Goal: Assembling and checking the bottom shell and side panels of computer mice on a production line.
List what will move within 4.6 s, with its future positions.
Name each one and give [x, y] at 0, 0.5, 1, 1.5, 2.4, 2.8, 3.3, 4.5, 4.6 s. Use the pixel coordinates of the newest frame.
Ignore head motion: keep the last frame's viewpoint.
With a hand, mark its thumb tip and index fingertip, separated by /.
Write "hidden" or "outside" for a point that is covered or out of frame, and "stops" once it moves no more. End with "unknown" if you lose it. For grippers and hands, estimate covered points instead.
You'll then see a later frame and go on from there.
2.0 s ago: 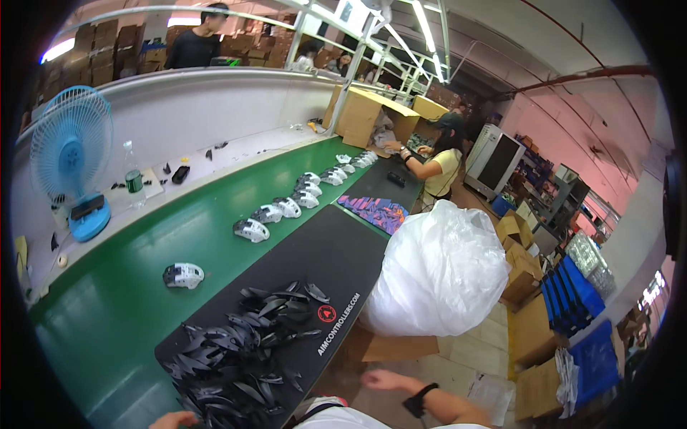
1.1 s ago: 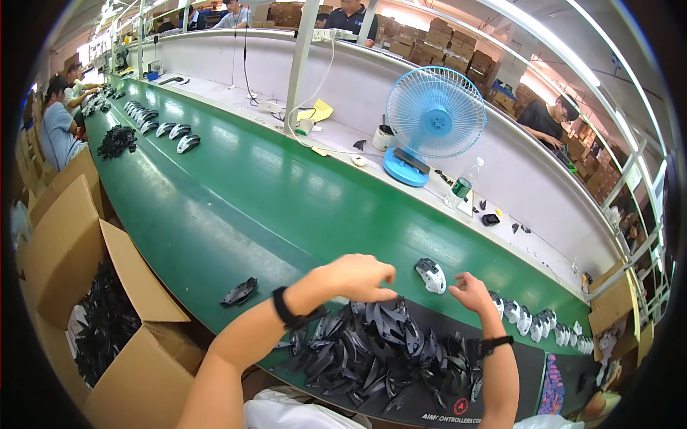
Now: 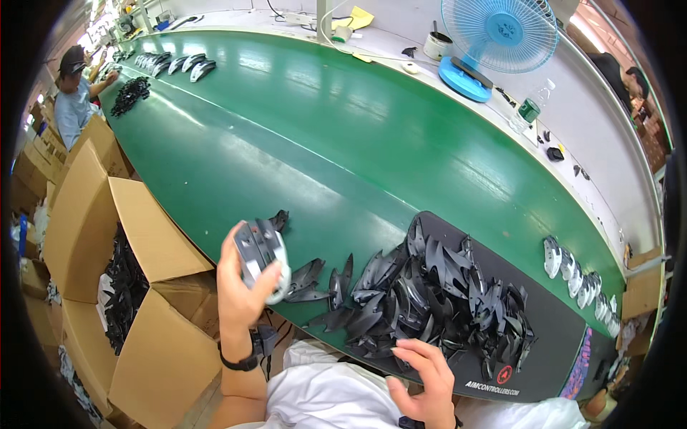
white and black mouse shell: [262, 257] [311, 254] [353, 339] [389, 316] [424, 269] [436, 285] [447, 311] [414, 155] [416, 157]
black mouse side panel: hidden [412, 368] [439, 319] [450, 333] [493, 295] [492, 275] hidden hidden hidden
left hand: [281, 270]/[268, 239] [329, 271]/[324, 247] [393, 379]/[418, 339] [435, 348]/[447, 308] [459, 234]/[469, 240] [470, 256]/[467, 265] [485, 312]/[470, 297] [434, 126]/[409, 111] [435, 129]/[411, 115]
right hand: [393, 377]/[401, 357] [396, 372]/[404, 349] [448, 334]/[462, 296] [453, 330]/[455, 314] [500, 277]/[500, 253] [498, 270]/[505, 247] [506, 286]/[486, 299] [443, 390]/[456, 378] [443, 388]/[456, 377]

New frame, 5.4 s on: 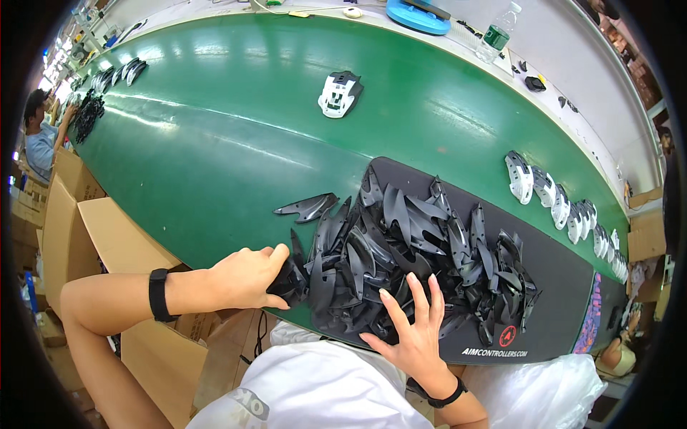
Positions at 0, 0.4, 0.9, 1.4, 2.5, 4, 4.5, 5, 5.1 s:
white and black mouse shell: [520, 177] [520, 177] [520, 177] [520, 177] [520, 177] [476, 232] [479, 271] stops
black mouse side panel: hidden hidden hidden hidden [480, 206] [500, 234] [501, 276] stops
pile of black side panels: [408, 261] [415, 257] [429, 252] [427, 248] [447, 263] stops
left hand: [284, 306]/[276, 258] [347, 287]/[331, 253] [369, 244]/[349, 228] [306, 247]/[311, 207] [452, 228]/[448, 227] [491, 251]/[494, 180] [497, 266]/[497, 246] [492, 259]/[489, 243] [493, 260]/[493, 245]
right hand: [369, 336]/[382, 296] [377, 319]/[393, 280] [391, 331]/[390, 302] [360, 321]/[359, 302] [496, 227]/[484, 210] [505, 228]/[518, 215] [504, 241]/[486, 245] [509, 247]/[490, 252] [510, 247]/[491, 252]

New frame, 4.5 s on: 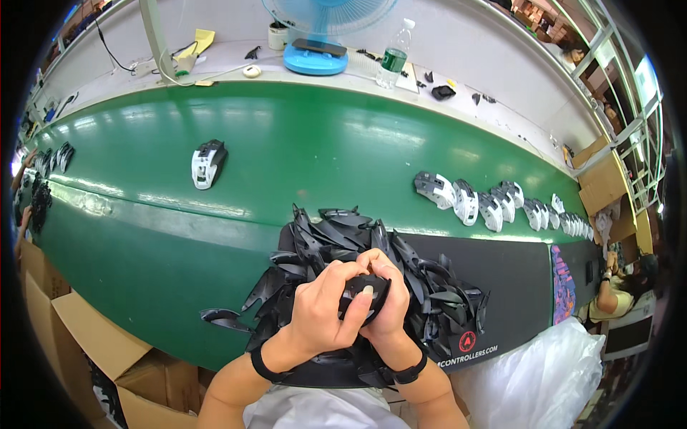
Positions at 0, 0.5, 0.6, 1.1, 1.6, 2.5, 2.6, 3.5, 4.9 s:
white and black mouse shell: [363, 297] [364, 297] [365, 298] [353, 292] [359, 290] [402, 312] [398, 314] [403, 297] hidden
black mouse side panel: [382, 297] [380, 300] [380, 301] [372, 291] [375, 291] [409, 312] [403, 312] hidden hidden
left hand: [365, 291]/[360, 272] [357, 286]/[354, 271] [359, 286]/[356, 272] [345, 275]/[343, 262] [349, 273]/[348, 261] [392, 311]/[385, 292] [393, 310]/[386, 292] [388, 272]/[389, 260] [354, 141]/[345, 133]
right hand: [383, 263]/[363, 272] [386, 268]/[367, 277] [386, 268]/[368, 277] [381, 257]/[369, 265] [386, 257]/[378, 268] [410, 276]/[392, 299] [403, 277]/[385, 299] [413, 267]/[393, 270] [301, 321]/[276, 298]

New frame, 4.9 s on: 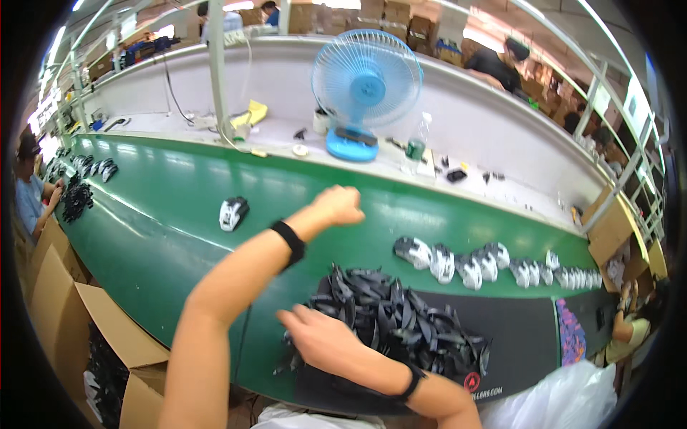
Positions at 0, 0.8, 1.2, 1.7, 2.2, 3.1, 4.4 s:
white and black mouse shell: [412, 252] [418, 223] [419, 270] [419, 283] [421, 291] [368, 248] [294, 225]
black mouse side panel: hidden [440, 325] [450, 288] [436, 282] hidden hidden hidden
left hand: [359, 215]/[353, 209] [414, 243]/[423, 214] [422, 296]/[412, 237] [425, 305]/[410, 261] [430, 307]/[412, 274] [370, 223]/[364, 231] [415, 272]/[413, 242]
right hand: [300, 335]/[284, 310] [428, 331]/[436, 308] [466, 262]/[450, 263] [446, 267]/[432, 261] [435, 271]/[422, 284] [400, 272]/[404, 258] [357, 318]/[354, 312]

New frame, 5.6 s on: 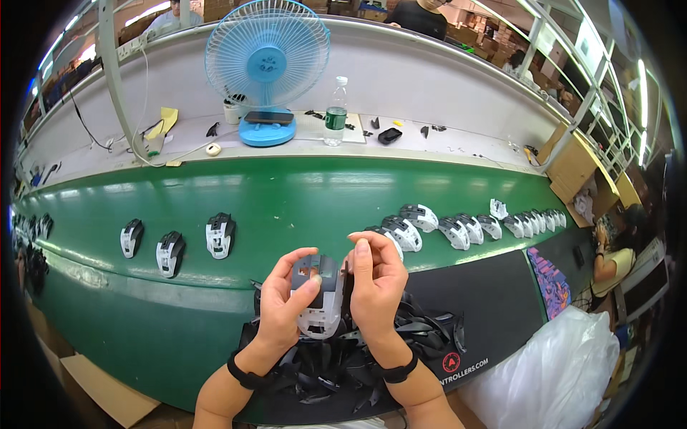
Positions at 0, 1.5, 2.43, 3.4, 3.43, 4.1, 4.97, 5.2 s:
white and black mouse shell: [319, 293] [323, 302] [337, 273] [220, 245] stops
white and black mouse shell: [384, 241] [384, 241] [384, 241] [384, 241] [384, 241] [302, 253] [194, 337] [202, 328]
black mouse side panel: [348, 284] [344, 307] hidden hidden hidden hidden hidden hidden
black mouse side panel: hidden hidden hidden hidden hidden [310, 313] [352, 271] [351, 277]
left hand: [313, 283]/[310, 250] [307, 277]/[317, 259] [309, 255]/[316, 235] [310, 204]/[298, 198] [316, 209]/[300, 202] [341, 232]/[322, 208] [319, 280]/[313, 243] [322, 278]/[313, 245]
right hand: [361, 244]/[354, 238] [351, 265]/[331, 277] [358, 260]/[340, 260] [300, 317]/[292, 304] [296, 318]/[288, 306] [297, 317]/[298, 308] [333, 275]/[340, 250] [352, 257]/[348, 241]

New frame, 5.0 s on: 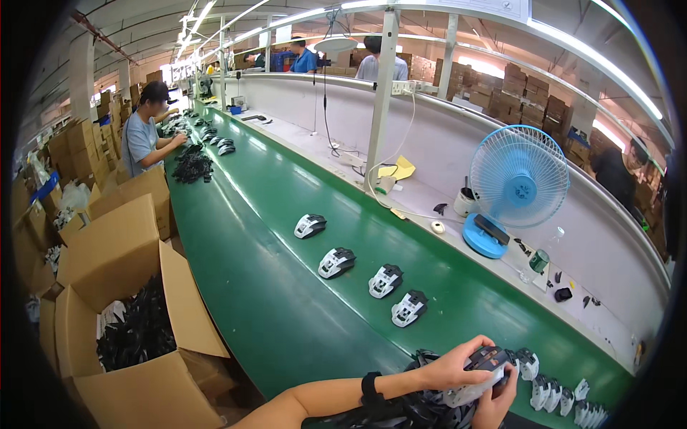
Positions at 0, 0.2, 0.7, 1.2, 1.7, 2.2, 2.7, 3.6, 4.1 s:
white and black mouse shell: [478, 375] [475, 372] [488, 376] [489, 387] [489, 387] [490, 386] [492, 389] [488, 383] [489, 398]
left hand: [487, 377]/[493, 350] [488, 377]/[491, 351] [496, 382]/[493, 356] [495, 396]/[502, 364] [495, 396]/[497, 365] [496, 397]/[499, 363] [496, 402]/[505, 364] [492, 398]/[500, 359] [492, 408]/[507, 378]
right hand: [489, 379]/[504, 364] [511, 373]/[514, 361] [518, 371]/[503, 363] [514, 379]/[499, 367] [512, 375]/[497, 371] [512, 378]/[500, 370] [517, 380]/[505, 368] [514, 378]/[503, 366] [513, 379]/[494, 376]

